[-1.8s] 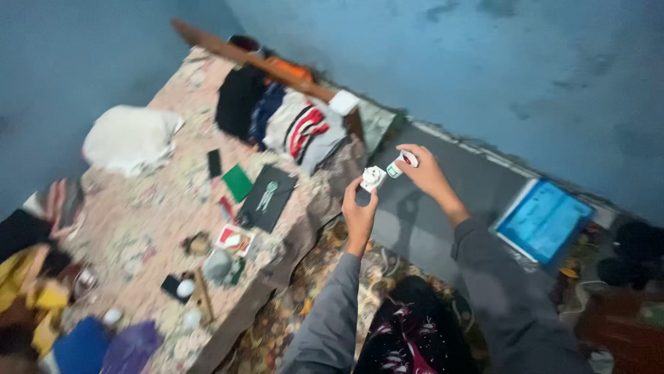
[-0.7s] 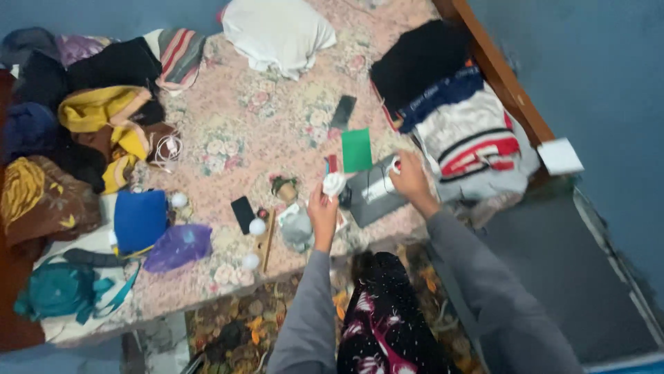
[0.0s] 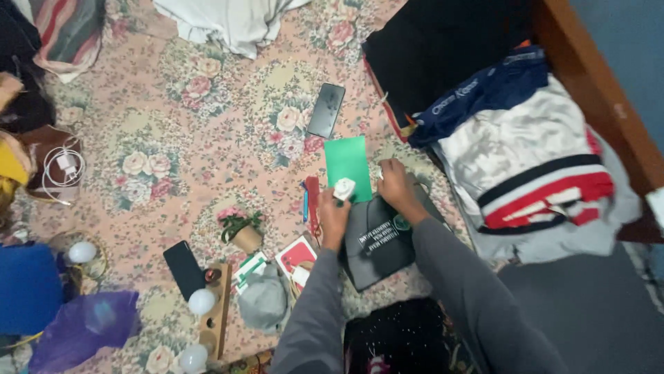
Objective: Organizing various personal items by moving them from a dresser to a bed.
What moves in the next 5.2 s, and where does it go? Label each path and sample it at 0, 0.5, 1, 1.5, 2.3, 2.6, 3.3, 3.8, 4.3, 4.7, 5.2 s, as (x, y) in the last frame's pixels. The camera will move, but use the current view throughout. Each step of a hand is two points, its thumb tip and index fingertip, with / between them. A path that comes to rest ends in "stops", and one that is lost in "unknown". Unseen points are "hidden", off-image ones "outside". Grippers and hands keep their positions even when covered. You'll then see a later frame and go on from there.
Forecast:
small white plastic holder: (343, 189) (367, 181) (382, 187) stops
small white bottle with green label: (380, 173) (388, 175) (400, 183) stops
left hand: (346, 200)/(334, 187) (368, 195)/(355, 181) (413, 277)/(400, 248) outside outside unknown
right hand: (380, 179)/(380, 163) (392, 200)/(397, 175) (529, 332)/(545, 314) outside outside outside unknown

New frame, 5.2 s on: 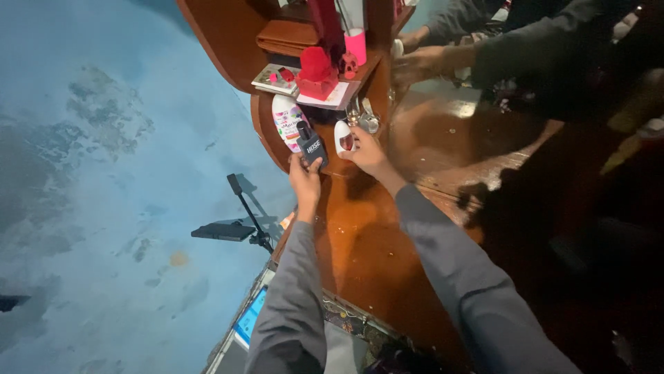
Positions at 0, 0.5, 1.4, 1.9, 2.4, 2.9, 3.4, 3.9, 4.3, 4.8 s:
black rectangular perfume bottle: (311, 148) (305, 182) (254, 294) outside outside outside outside outside outside outside
white and red deodorant bottle: (344, 139) (340, 168) (290, 268) outside outside outside outside outside outside outside
left hand: (319, 158)/(305, 155) (314, 190)/(300, 185) (274, 292)/(254, 290) outside outside outside outside outside outside outside
right hand: (339, 154)/(341, 132) (336, 178)/(341, 156) (295, 266)/(291, 237) (200, 369)/(189, 340) outside outside outside outside outside outside

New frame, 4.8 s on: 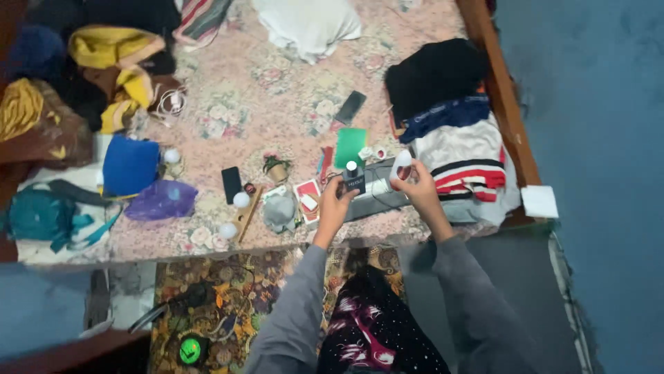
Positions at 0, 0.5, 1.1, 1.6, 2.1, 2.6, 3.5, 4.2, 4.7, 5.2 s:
black rectangular perfume bottle: (354, 180) (298, 179) (220, 214) (189, 230) (204, 224) (212, 223) (209, 220) (224, 227) stops
white and red deodorant bottle: (402, 169) (343, 157) (264, 177) (221, 203) (228, 205) (226, 204) (228, 207) (230, 215) stops
left hand: (355, 189)/(342, 178) (298, 190)/(287, 179) (214, 226)/(203, 219) (181, 240)/(167, 237) (195, 227)/(187, 224) (205, 225)/(194, 222) (203, 225)/(196, 222) (211, 230)/(204, 233) (234, 261)/(228, 252) (300, 227)/(301, 200)
right hand: (391, 178)/(399, 163) (330, 173)/(337, 157) (249, 197)/(250, 178) (209, 221)/(205, 204) (214, 216)/(214, 204) (217, 210)/(214, 202) (218, 215)/(217, 207) (223, 211)/(235, 211) (320, 227)/(323, 221) (359, 255)/(384, 240)

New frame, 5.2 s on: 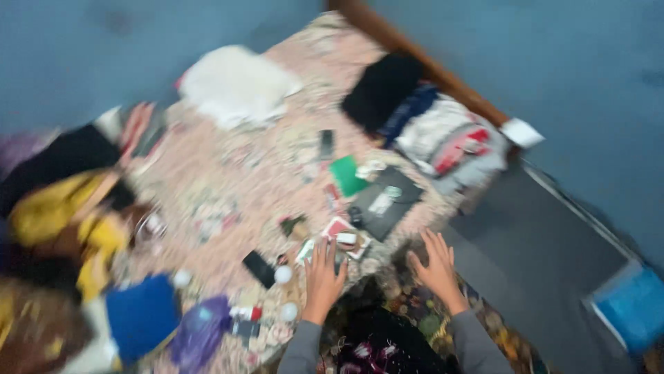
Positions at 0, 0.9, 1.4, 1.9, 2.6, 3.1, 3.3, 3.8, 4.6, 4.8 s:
left hand: (348, 262)/(334, 237) outside outside outside outside outside outside outside outside outside
right hand: (410, 255)/(421, 229) outside outside outside unknown

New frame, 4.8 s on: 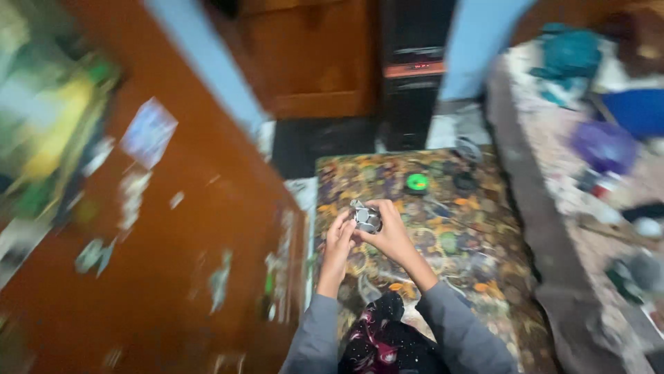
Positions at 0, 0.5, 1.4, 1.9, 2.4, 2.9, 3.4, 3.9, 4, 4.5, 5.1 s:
glass perfume bottle with silver cap: (366, 218) (499, 171) outside outside outside (648, 196) (660, 193) (660, 193) (660, 193) hidden hidden
left hand: (351, 222)/(353, 211) (479, 170)/(485, 166) (663, 201)/outside outside outside (634, 194)/(634, 190) (606, 213)/(609, 217) (627, 285)/(628, 293) (647, 320)/(643, 329) outside outside
right hand: (357, 231)/(367, 203) (480, 176)/(508, 159) (659, 205)/outside outside outside (639, 195)/(662, 193) (652, 279)/outside outside outside outside outside

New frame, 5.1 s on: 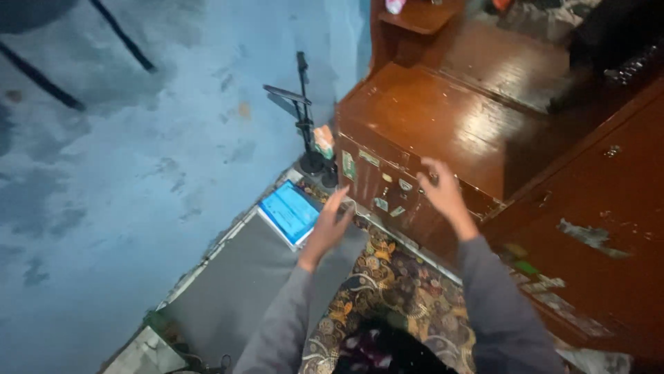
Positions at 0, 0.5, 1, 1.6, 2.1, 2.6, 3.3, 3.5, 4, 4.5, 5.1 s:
small black spray bottle: hidden outside outside hidden hidden (455, 19) (597, 264) outside outside outside outside
slim clear bottle with pink cap: hidden outside outside outside (442, 14) (487, 22) (618, 290) outside outside outside outside
left hand: (352, 211)/(348, 189) (405, 133)/(399, 106) (421, 65)/(420, 38) (435, 28)/(425, 2) (435, 17)/outside (455, 41)/(452, 18) (573, 283)/(602, 264) outside outside outside outside
right hand: (418, 176)/(423, 159) (434, 115)/(443, 97) (440, 48)/(455, 22) (435, 11)/(437, 4) (450, 11)/outside (488, 38)/(506, 8) (601, 308)/(656, 316) outside outside outside outside

